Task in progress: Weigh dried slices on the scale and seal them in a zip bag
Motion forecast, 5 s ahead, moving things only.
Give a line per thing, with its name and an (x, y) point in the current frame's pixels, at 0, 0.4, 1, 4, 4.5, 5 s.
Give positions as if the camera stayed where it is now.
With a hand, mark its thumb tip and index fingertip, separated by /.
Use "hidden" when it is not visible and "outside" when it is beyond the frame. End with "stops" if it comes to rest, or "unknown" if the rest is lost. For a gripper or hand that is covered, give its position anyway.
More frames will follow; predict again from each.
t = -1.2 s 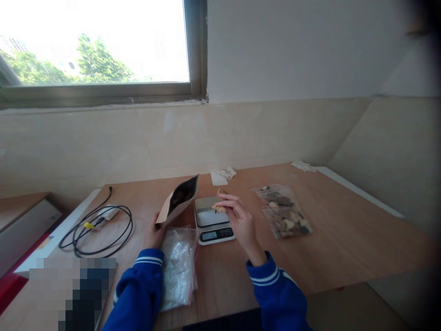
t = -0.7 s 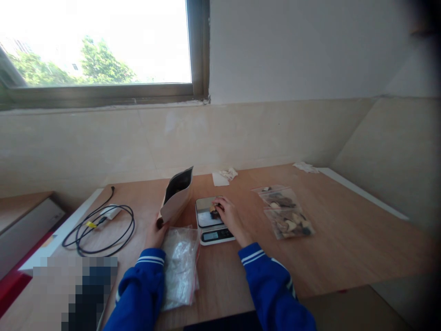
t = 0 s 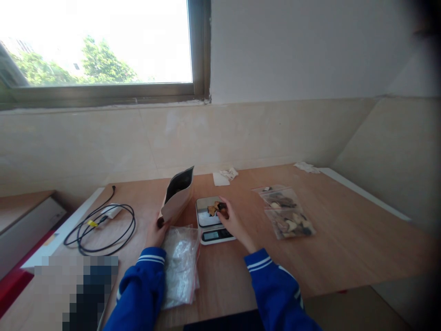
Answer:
brown paper pouch with red label: (178, 199) (178, 198) (178, 199) (185, 219) (183, 216) (184, 215)
right hand: (221, 212)/(221, 197) (264, 216)/(263, 208) (270, 217)/(272, 208) unknown

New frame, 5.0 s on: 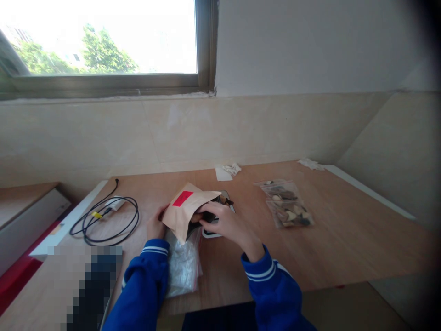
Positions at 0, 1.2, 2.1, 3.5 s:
brown paper pouch with red label: (186, 209) (185, 201) (179, 192) (182, 193)
right hand: (204, 222)/(195, 216) (216, 209)/(216, 207) (215, 195)/(215, 194) (185, 230)/(177, 223)

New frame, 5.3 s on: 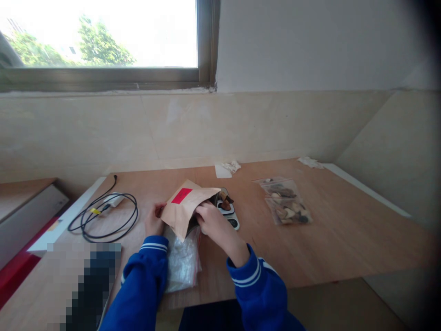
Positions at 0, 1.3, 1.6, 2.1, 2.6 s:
brown paper pouch with red label: (186, 205) (166, 183) stops
left hand: (170, 212)/(165, 205) (167, 206)/(160, 203) (167, 207)/(159, 202) (164, 210)/(155, 200) (154, 212)/(141, 204)
right hand: (199, 215)/(186, 217) (220, 212)/(212, 210) (232, 215)/(224, 211) (254, 229)/(248, 223) (252, 229)/(245, 226)

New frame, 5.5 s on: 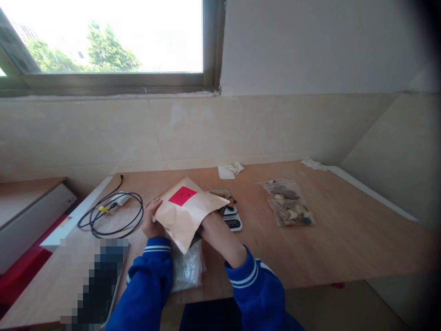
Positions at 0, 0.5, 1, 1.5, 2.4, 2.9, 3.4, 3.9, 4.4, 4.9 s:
brown paper pouch with red label: (186, 211) (183, 204) (165, 188) (162, 184) stops
clear zip bag with red seal: (187, 267) (187, 267) (187, 267) (187, 267) (187, 267) (184, 244) (207, 239) (189, 212) stops
bunch of dried slices: (229, 201) (229, 201) (229, 201) (229, 201) (229, 201) (229, 201) (229, 201) (229, 201) (229, 201) (216, 201)
left hand: (161, 210)/(162, 202) (158, 211)/(159, 202) (159, 209)/(154, 205) (164, 208)/(154, 201) (200, 244)/(201, 227) (195, 233)/(194, 221) (189, 224)/(195, 218) (174, 203)/(181, 196) (175, 206)/(181, 199) (176, 207)/(182, 199)
right hand: (195, 221)/(182, 213) (212, 209)/(211, 198) (213, 199)/(212, 193) (216, 195)/(210, 190) (253, 229)/(246, 227) (243, 235)/(237, 234) (226, 235)/(223, 241) (242, 240)/(236, 244) (231, 201)/(236, 195) (233, 204)/(235, 200)

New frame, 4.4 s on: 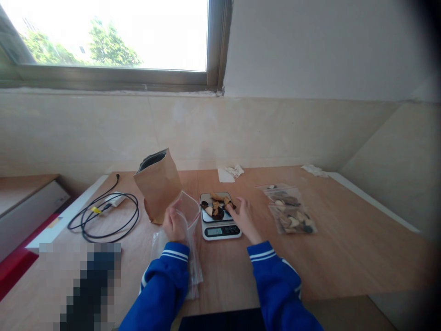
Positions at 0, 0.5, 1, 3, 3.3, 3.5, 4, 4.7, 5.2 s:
bunch of dried slices: (217, 207) (218, 207) (213, 206) (218, 208) (221, 207) (198, 216) (194, 222) (190, 229) (190, 229)
right hand: (231, 206)/(236, 199) (233, 209)/(235, 205) (217, 202)/(218, 198) (226, 212)/(224, 212) (222, 205)/(221, 202) (205, 203)/(203, 198) (223, 212)/(217, 207) (212, 203)/(207, 201) (216, 217)/(212, 213)

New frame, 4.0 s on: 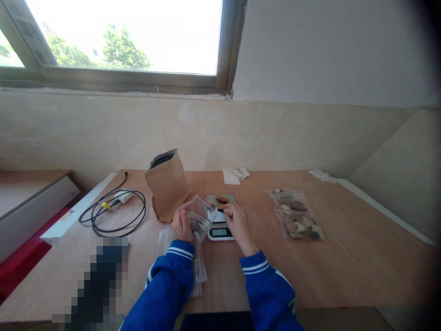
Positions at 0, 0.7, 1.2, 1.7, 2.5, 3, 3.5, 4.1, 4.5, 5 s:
clear zip bag with red seal: (197, 222) (198, 222) (198, 221) (198, 222) (197, 223) (194, 221) (195, 221) (196, 221) (200, 219) (215, 225)
bunch of dried slices: (202, 219) (197, 226) (197, 226) (197, 226) (197, 225) (194, 225) (194, 225) (194, 225) (199, 221) (217, 230)
right hand: (228, 213)/(222, 207) (218, 203)/(213, 201) (221, 217)/(216, 213) (230, 204)/(224, 200) (212, 211)/(209, 206) (210, 199)/(210, 190) (220, 204)/(217, 198) (214, 201)/(209, 199) (202, 229)/(209, 211) (236, 219)/(235, 216)

